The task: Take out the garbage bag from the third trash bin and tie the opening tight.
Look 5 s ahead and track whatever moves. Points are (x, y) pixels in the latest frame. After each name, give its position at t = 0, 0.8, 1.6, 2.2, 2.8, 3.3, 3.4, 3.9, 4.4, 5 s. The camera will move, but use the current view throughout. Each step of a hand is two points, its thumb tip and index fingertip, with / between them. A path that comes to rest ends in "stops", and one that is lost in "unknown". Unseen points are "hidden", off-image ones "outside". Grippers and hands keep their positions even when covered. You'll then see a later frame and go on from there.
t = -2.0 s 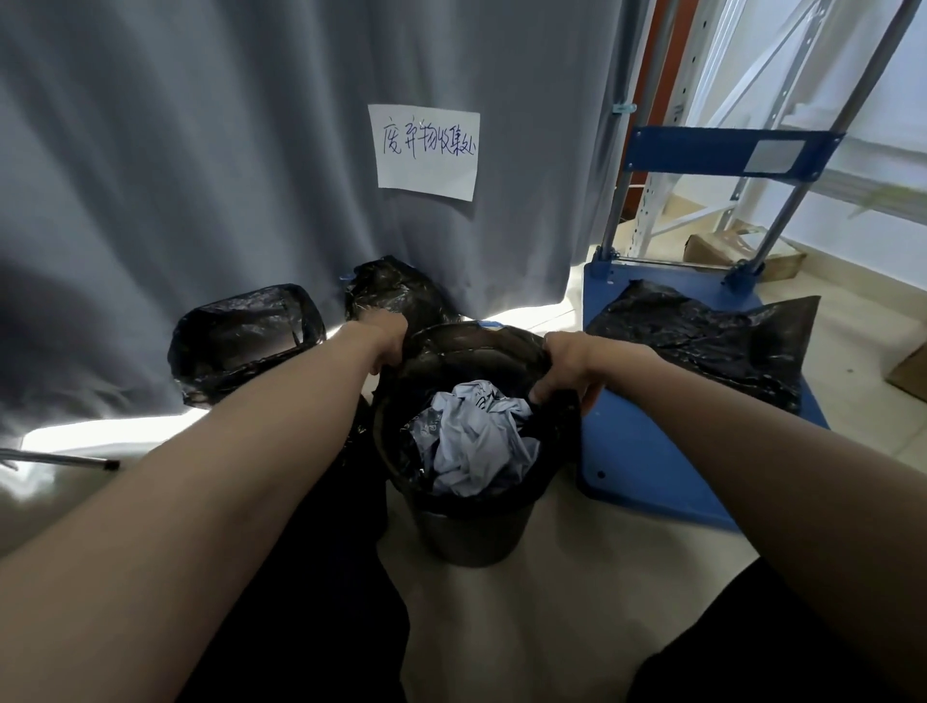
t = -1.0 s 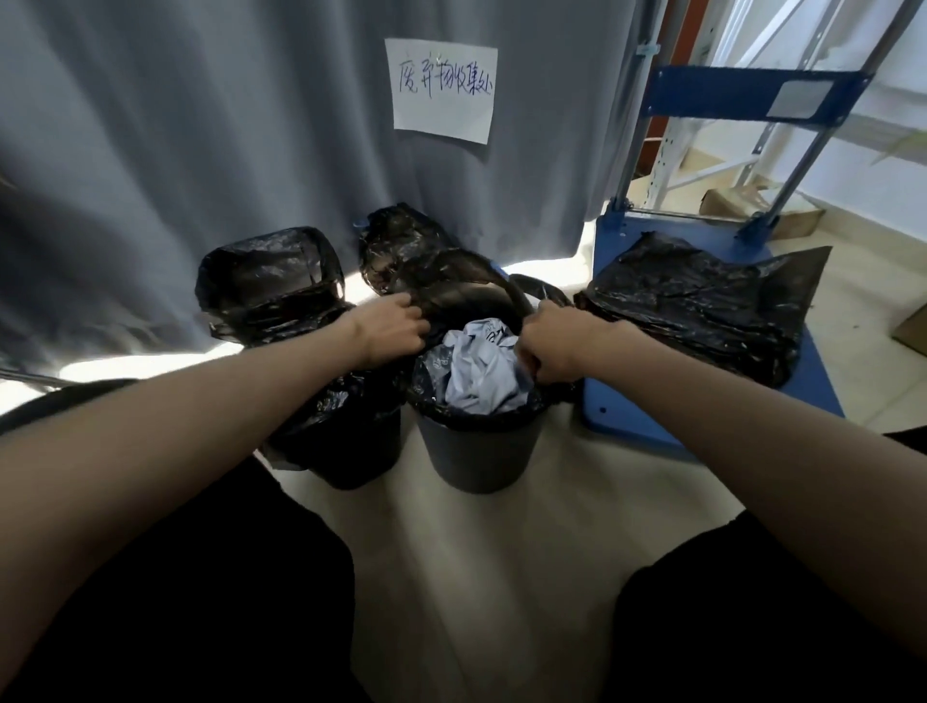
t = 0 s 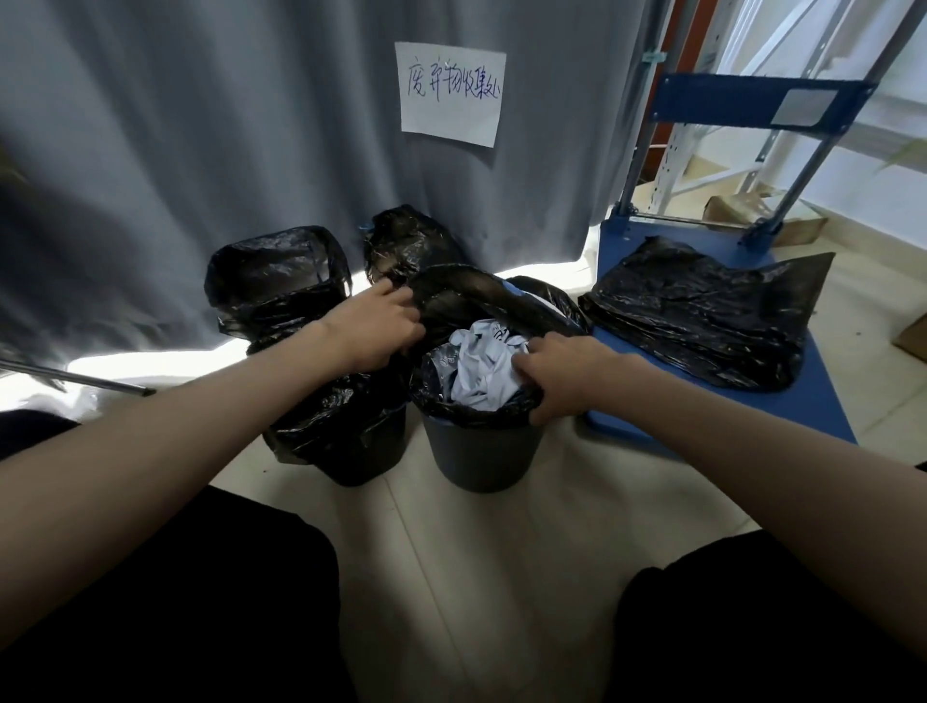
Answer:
black garbage bag with blue drawstring: (478, 355) (478, 354) (480, 348) (478, 348) (483, 356) (492, 354) (490, 349) (505, 352) (500, 353) (492, 351)
left hand: (390, 353)/(409, 335) (416, 323)/(418, 325) (466, 371)/(454, 366) (439, 363)/(425, 362) (462, 379)/(432, 372) (395, 329)/(380, 317) (396, 315)/(380, 304) (498, 282)/(508, 248) (525, 266)/(522, 263) (515, 235)/(506, 238)
right hand: (531, 415)/(525, 372) (546, 366)/(530, 355) (486, 377)/(514, 379) (534, 374)/(525, 365) (531, 359)/(544, 362) (569, 317)/(577, 306) (577, 298)/(581, 293) (560, 307)/(576, 290) (529, 291)/(545, 274) (535, 286)/(542, 283)

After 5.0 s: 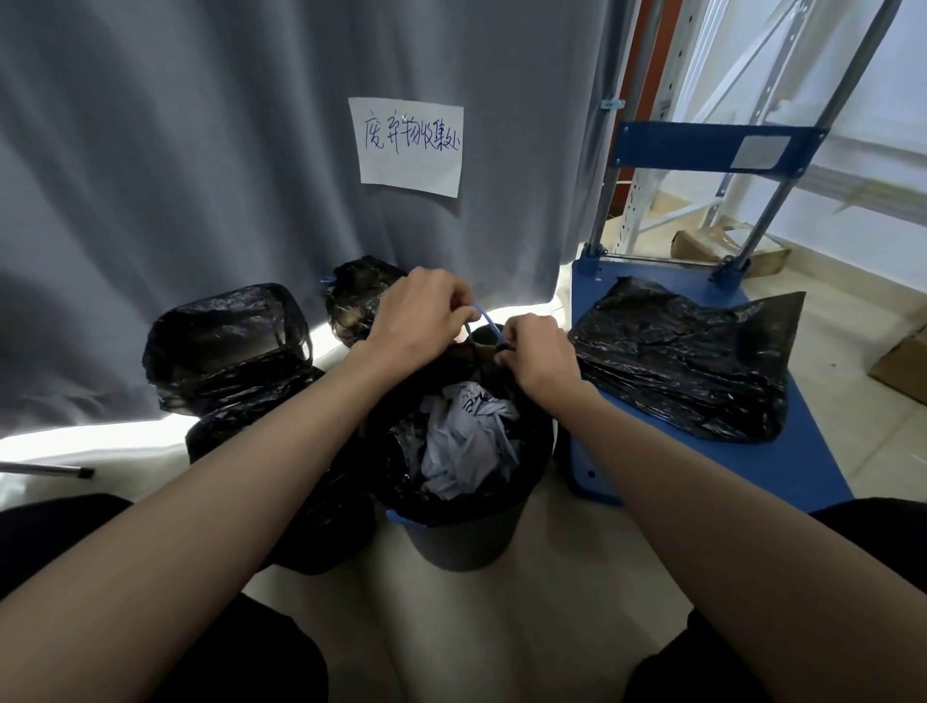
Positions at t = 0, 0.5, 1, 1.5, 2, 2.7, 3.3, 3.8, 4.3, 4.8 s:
black garbage bag with blue drawstring: (461, 432) (455, 430) (464, 430) (467, 431) (459, 430) (454, 429) (457, 434) (452, 441) (447, 456) (444, 464)
left hand: (479, 306)/(469, 308) (511, 288)/(500, 295) (484, 359)/(478, 340) (450, 362)/(449, 349) (522, 352)/(502, 343) (467, 337)/(462, 332) (452, 326)/(453, 333) (425, 371)/(415, 324) (389, 493)/(396, 468) (411, 454)/(413, 457)
right hand: (505, 355)/(512, 352) (478, 344)/(489, 335) (507, 333)/(499, 333) (536, 327)/(519, 333) (503, 319)/(493, 311) (496, 367)/(507, 370) (514, 405)/(519, 382) (484, 387)/(491, 364) (441, 470)/(451, 470) (410, 494)/(433, 483)

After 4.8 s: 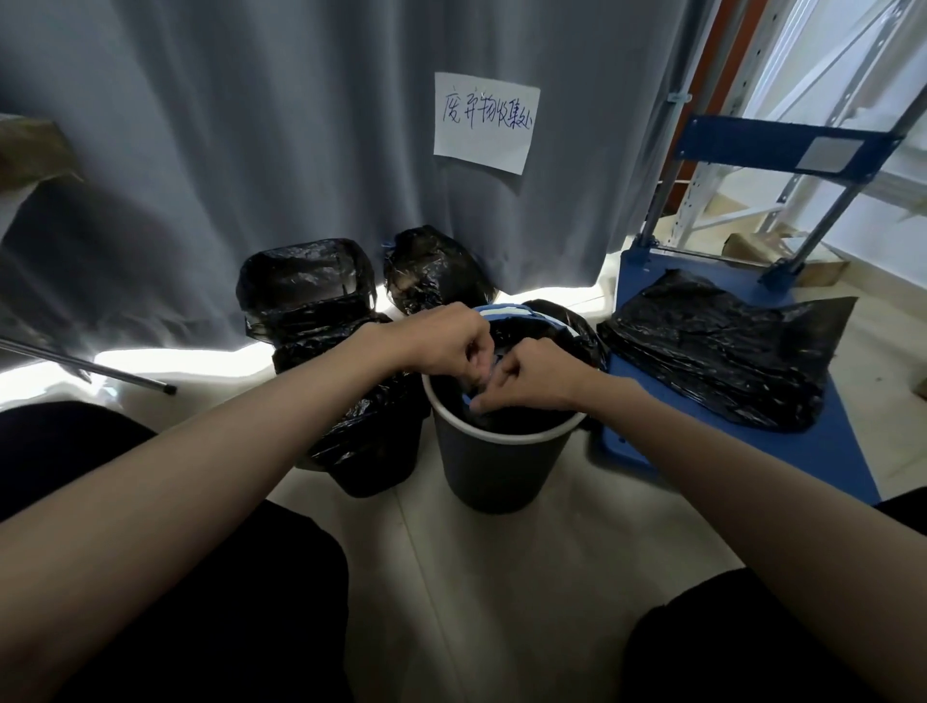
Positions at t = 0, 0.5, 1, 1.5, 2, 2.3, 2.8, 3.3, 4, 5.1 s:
left hand: (475, 379)/(478, 379) (453, 378)/(455, 370) (467, 375)/(465, 367) (524, 358)/(519, 337) (508, 315)/(494, 312) (488, 286)/(478, 284) (499, 271)/(488, 265) (474, 366)/(481, 350) (531, 367)/(517, 355) (481, 337)/(470, 344)
right hand: (474, 407)/(493, 404) (504, 362)/(500, 368) (524, 327)/(521, 331) (516, 304)/(512, 306) (513, 387)/(515, 377) (494, 384)/(502, 379) (471, 365)/(476, 348) (498, 343)/(501, 347) (525, 319)/(530, 325) (548, 334)/(558, 339)

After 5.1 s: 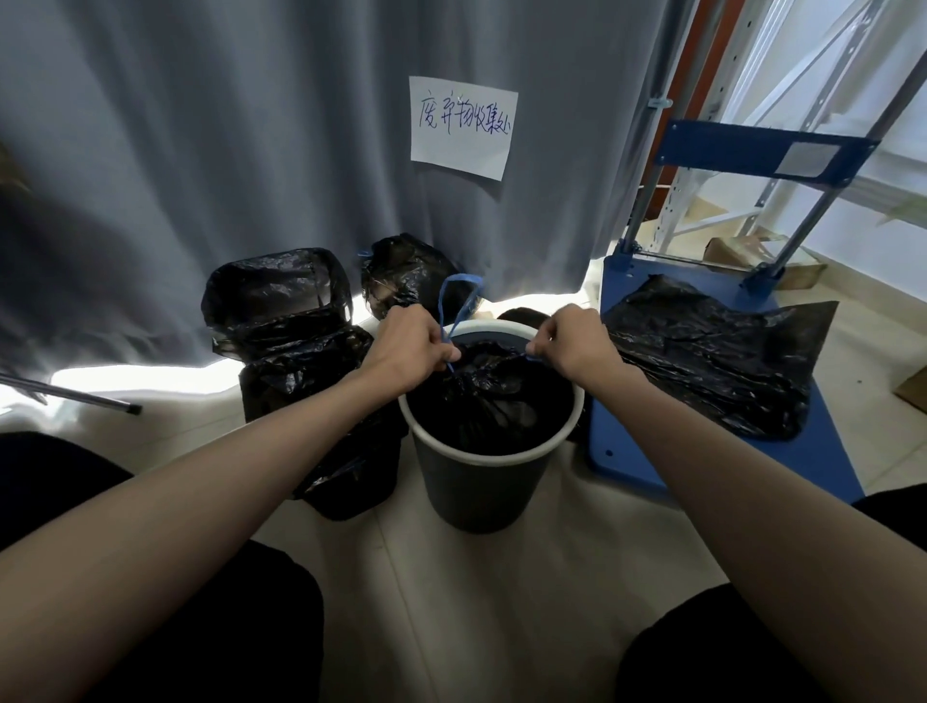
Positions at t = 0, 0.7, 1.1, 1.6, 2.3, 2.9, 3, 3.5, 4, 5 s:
left hand: (459, 353)/(447, 361) (473, 337)/(459, 342) (461, 317)/(457, 314) (480, 295)/(471, 295) (477, 326)/(476, 316) (452, 333)/(437, 323) (483, 340)/(458, 321) (515, 344)/(494, 336) (517, 327)/(501, 319) (472, 322)/(464, 338)
right hand: (530, 348)/(540, 353) (499, 315)/(504, 308) (489, 311)/(496, 299) (470, 338)/(464, 328) (481, 319)/(471, 333) (490, 318)/(486, 325) (488, 317)/(485, 324) (491, 318)/(500, 326) (492, 328)/(500, 334) (464, 341)/(472, 338)

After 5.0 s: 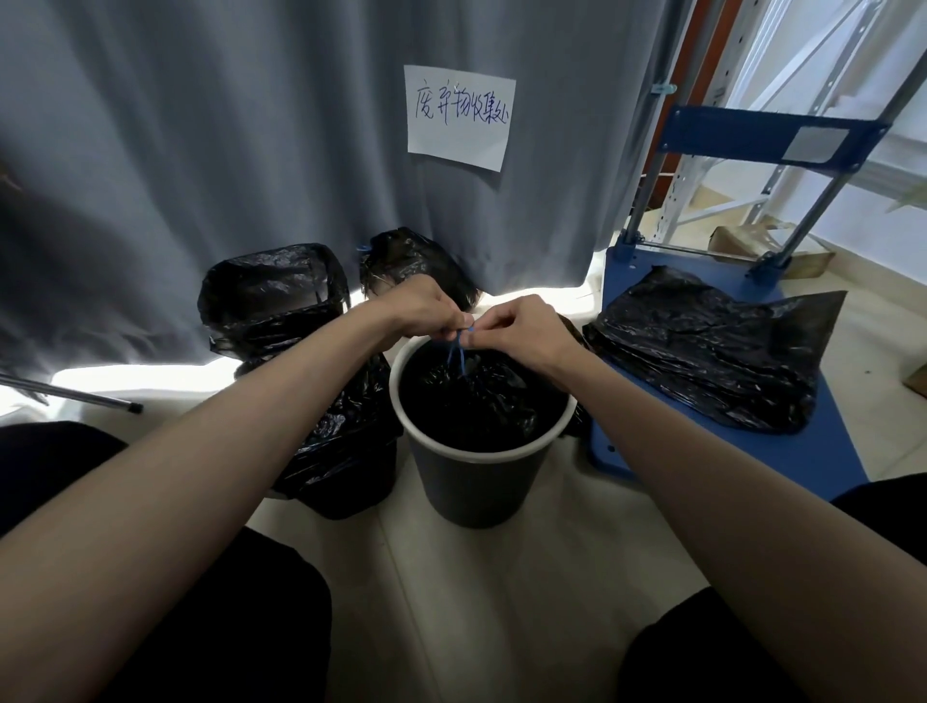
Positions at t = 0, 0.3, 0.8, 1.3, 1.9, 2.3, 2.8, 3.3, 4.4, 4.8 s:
left hand: (469, 319)/(461, 335) (461, 324)/(465, 324) (415, 341)/(402, 341) (439, 347)/(441, 326) (441, 355)/(447, 359) (461, 351)/(464, 348) (467, 349)/(470, 340) (445, 356)/(445, 341) (470, 353)/(474, 345) (481, 359)/(477, 347)
right hand: (460, 339)/(468, 336) (481, 313)/(485, 328) (533, 373)/(540, 384) (499, 372)/(521, 377) (505, 386)/(506, 374) (512, 359)/(488, 371) (491, 345)/(484, 345) (491, 358)/(482, 361) (490, 338)/(489, 339) (496, 337)/(493, 337)

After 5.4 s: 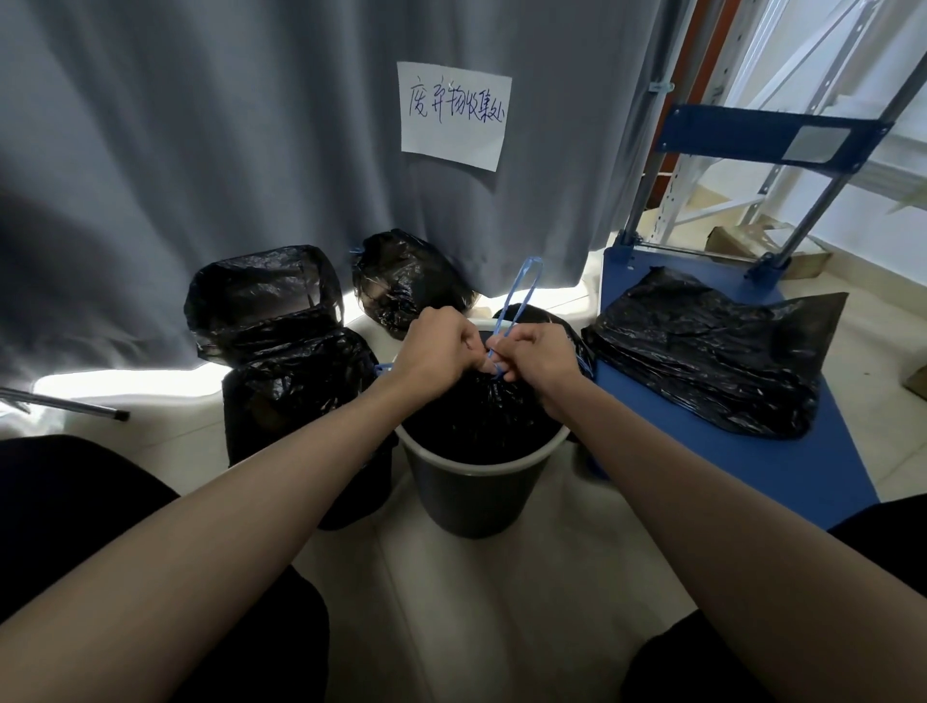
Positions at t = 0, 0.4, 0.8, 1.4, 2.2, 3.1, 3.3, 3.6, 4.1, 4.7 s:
left hand: (491, 370)/(484, 363) (498, 364)/(495, 361) (501, 365)/(510, 364) (465, 366)/(473, 376) (465, 366)/(474, 368) (455, 340)/(462, 338) (454, 336)/(462, 338) (448, 339)/(457, 344) (450, 351)/(455, 354) (476, 386)/(469, 371)
right hand: (493, 342)/(490, 350) (501, 349)/(498, 355) (509, 357)/(503, 358) (493, 367)/(484, 370) (491, 369)/(491, 374) (493, 407)/(503, 406) (493, 404)/(501, 403) (477, 392)/(503, 383) (482, 388)/(487, 385) (490, 392)/(497, 377)

